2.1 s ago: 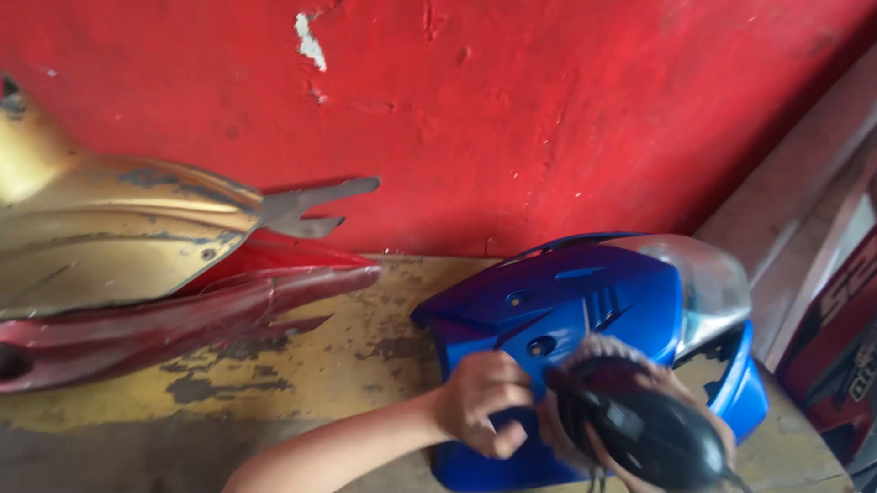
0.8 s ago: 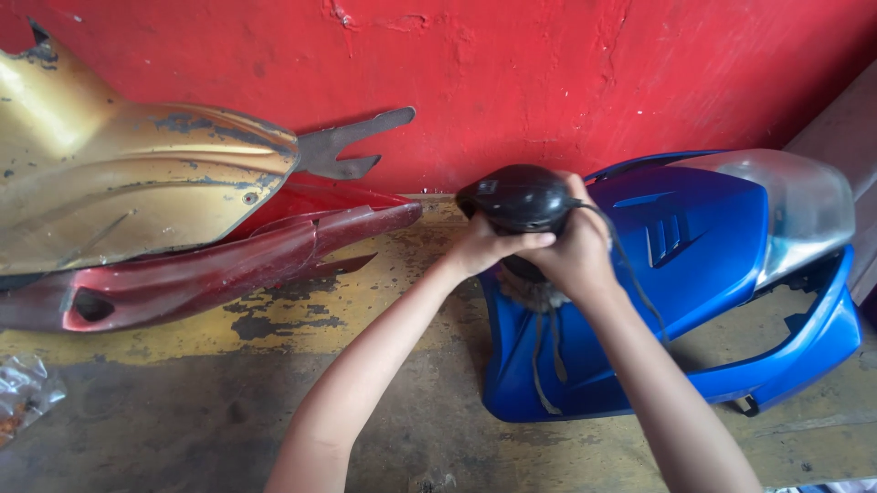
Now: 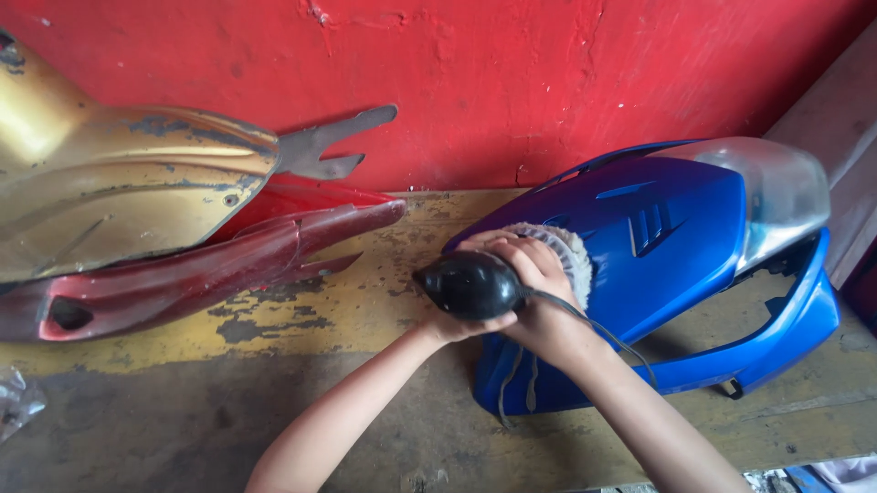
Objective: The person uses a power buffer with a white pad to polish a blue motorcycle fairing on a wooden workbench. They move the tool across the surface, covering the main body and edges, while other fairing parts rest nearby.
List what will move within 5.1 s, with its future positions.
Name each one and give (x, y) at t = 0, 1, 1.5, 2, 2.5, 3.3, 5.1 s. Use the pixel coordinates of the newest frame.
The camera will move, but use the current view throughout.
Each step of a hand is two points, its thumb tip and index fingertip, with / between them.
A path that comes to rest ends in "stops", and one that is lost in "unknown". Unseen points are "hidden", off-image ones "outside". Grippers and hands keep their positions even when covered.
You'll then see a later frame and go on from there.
black power buffer with white pad: (500, 278) (478, 367) (453, 393) (465, 417) (506, 420) (587, 417) (661, 414)
left hand: (517, 320)/(505, 243) (495, 387)/(479, 340) (463, 403)/(452, 370) (458, 434)/(457, 402) (507, 445)/(512, 420) (616, 462)/(640, 449) (717, 462)/(754, 403)
right hand: (485, 305)/(493, 247) (474, 397)/(462, 349) (454, 429)/(439, 384) (466, 444)/(452, 417) (505, 444)/(505, 439) (605, 468)/(605, 453) (704, 430)/(715, 441)

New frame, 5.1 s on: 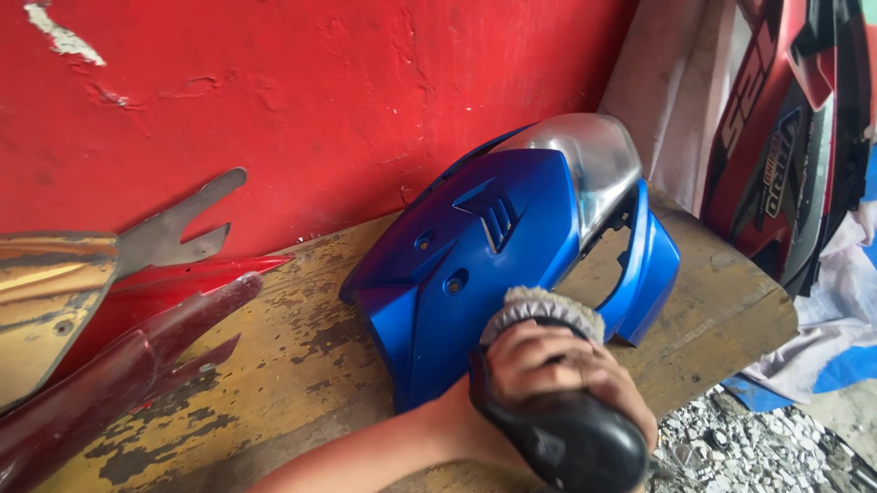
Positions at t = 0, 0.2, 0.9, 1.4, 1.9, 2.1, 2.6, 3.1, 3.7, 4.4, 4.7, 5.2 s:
black power buffer with white pad: (555, 400) (516, 370) (411, 299) (368, 283) (362, 267) (409, 236) (450, 252) (492, 272) (541, 293) (557, 170) (502, 151) (465, 113)
left hand: (584, 445)/(597, 380) (541, 404)/(539, 336) (428, 349)/(403, 264) (391, 321)/(371, 245) (386, 294)/(378, 240) (436, 273)/(434, 224) (483, 293)/(452, 207) (518, 325)/(503, 234) (554, 340)/(551, 254) (559, 212)/(564, 120) (514, 180)/(532, 137) (485, 136)/(502, 102)
right hand: (609, 396)/(620, 403) (527, 369)/(532, 341) (417, 332)/(428, 253) (366, 312)/(355, 243) (357, 293)/(344, 225) (400, 262)/(405, 192) (445, 279)/(453, 209) (486, 304)/(507, 232) (549, 300)/(569, 255) (545, 194)/(598, 129) (499, 170)/(524, 97) (453, 129)/(472, 63)

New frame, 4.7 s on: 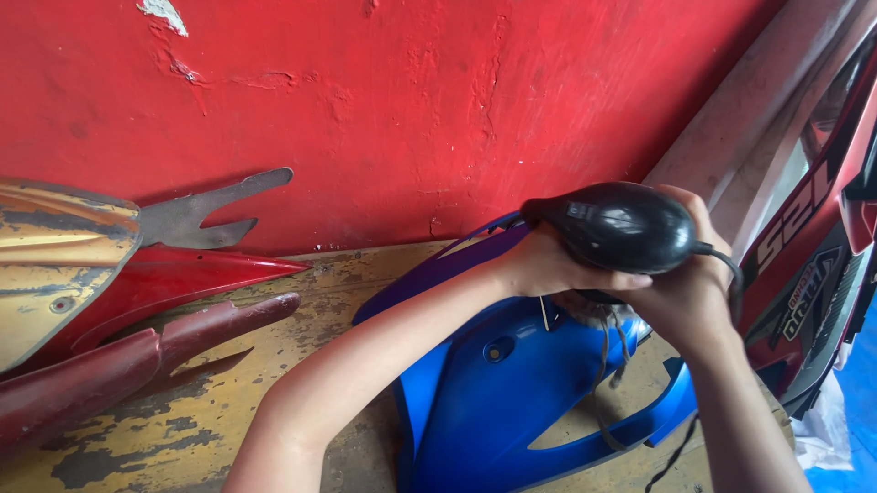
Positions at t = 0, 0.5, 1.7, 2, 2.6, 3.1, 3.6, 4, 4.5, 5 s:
black power buffer with white pad: (612, 244) (573, 190) (492, 217) (481, 223) (452, 238) (407, 247) (411, 261) (452, 282) (447, 314) (431, 366)
left hand: (635, 288)/(644, 234) (595, 223)/(608, 184) (517, 239)/(526, 196) (509, 250)/(517, 206) (477, 258)/(485, 214) (433, 266)/(439, 229) (437, 287)/(441, 241) (474, 321)/(481, 266) (464, 363)/(468, 299) (450, 416)/(451, 343)
right hand: (601, 261)/(652, 195) (560, 206)/(600, 145) (479, 229)/(503, 164) (468, 239)/(492, 172) (442, 255)/(463, 196) (397, 269)/(412, 206) (401, 283)/(415, 217) (435, 312)/(454, 231) (435, 352)/(445, 271) (426, 407)/(423, 329)

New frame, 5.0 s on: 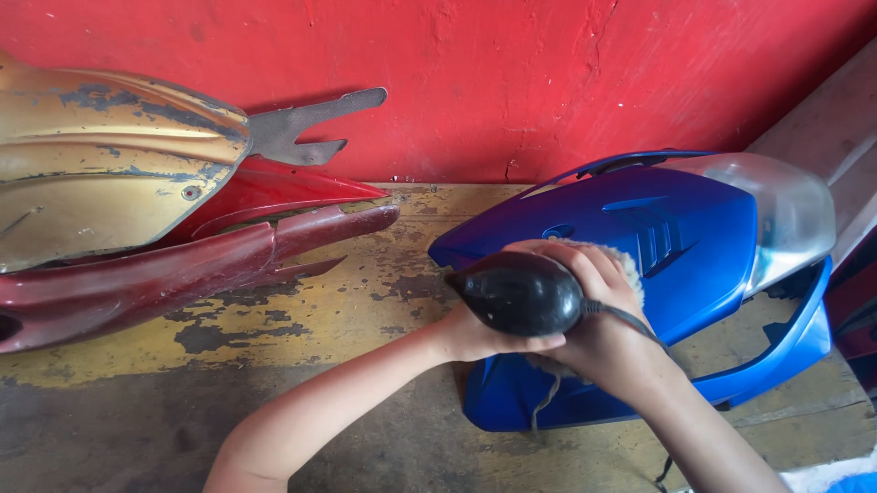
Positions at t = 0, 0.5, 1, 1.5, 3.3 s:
black power buffer with white pad: (537, 296) (560, 326) (561, 350) (545, 396) (579, 455)
left hand: (552, 346)/(556, 279) (572, 376)/(575, 292) (573, 379)/(578, 316) (557, 408)/(560, 363) outside
right hand: (527, 334)/(539, 256) (546, 357)/(563, 292) (551, 380)/(567, 323) (540, 417)/(551, 376) outside

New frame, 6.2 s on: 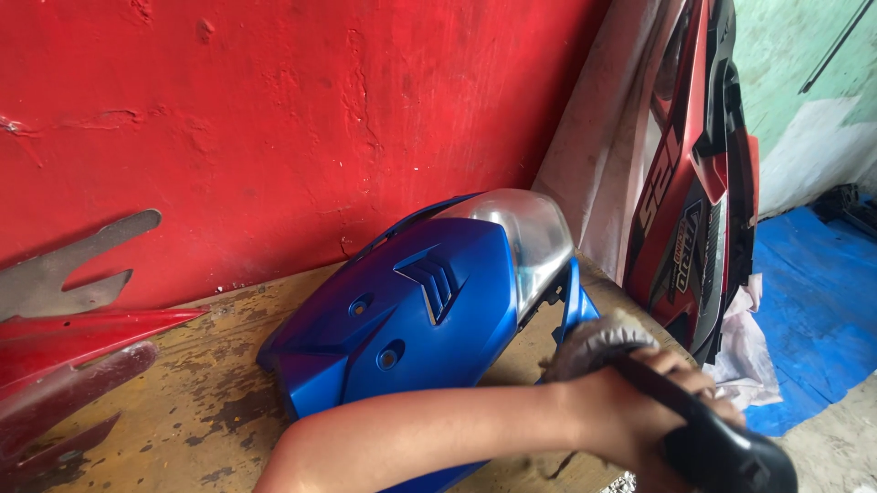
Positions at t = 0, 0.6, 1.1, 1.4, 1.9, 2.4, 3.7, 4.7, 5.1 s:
black power buffer with white pad: (671, 418) (673, 343) (605, 331) (549, 315) (564, 277) (601, 248) (566, 189) (589, 165) (649, 206)
left hand: (689, 491)/(739, 423) (673, 410)/(717, 324) (603, 395)/(629, 313) (553, 375)/(572, 284) (568, 336)/(583, 248) (596, 304)/(600, 242) (586, 228)/(596, 183) (605, 202)/(608, 155) (669, 248)/(678, 179)
right hand: (691, 469)/(669, 458) (650, 355)/(681, 320) (587, 359)/(666, 319) (528, 334)/(602, 288) (537, 306)/(602, 250) (569, 265)/(639, 223) (544, 198)/(604, 146) (563, 174)/(613, 132) (629, 214)/(666, 177)

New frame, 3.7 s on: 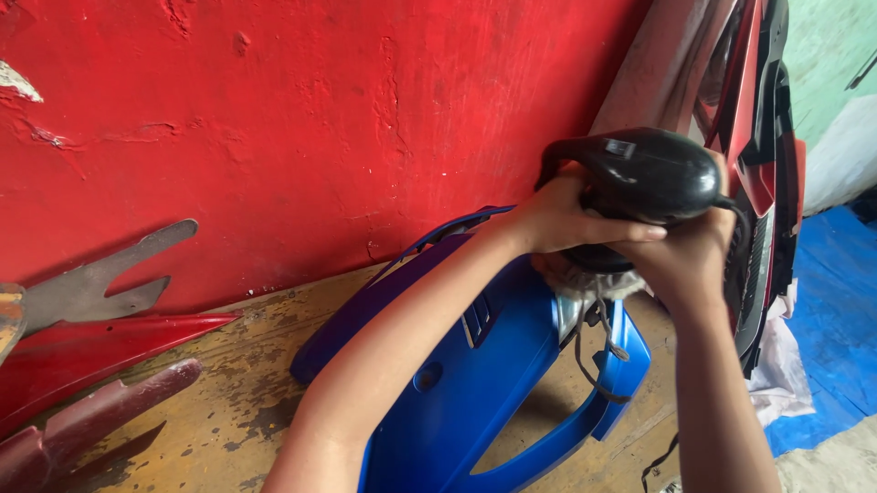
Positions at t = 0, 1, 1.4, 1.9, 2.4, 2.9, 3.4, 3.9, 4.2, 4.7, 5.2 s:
black power buffer with white pad: (623, 203) (643, 178) (704, 219) (736, 283) (759, 331) (769, 371) (772, 425) (750, 447) (749, 426) (727, 438) (717, 444)
left hand: (647, 244)/(651, 197) (661, 215)/(659, 167) (729, 263)/(734, 192) (771, 335)/(780, 272) (793, 385)/(810, 325) (788, 432)/(826, 366) (791, 488)/(825, 427) outside/(796, 469) (777, 490)/(801, 457) outside/(790, 469) outside/(781, 473)
right hand: (601, 212)/(666, 161) (617, 187)/(671, 145) (683, 227)/(723, 189) (721, 289)/(749, 268) (750, 337)/(781, 319) (773, 376)/(808, 360) (821, 459)/(794, 417) outside/(771, 435) (788, 475)/(773, 422) (738, 473)/(741, 452) (727, 474)/(742, 463)

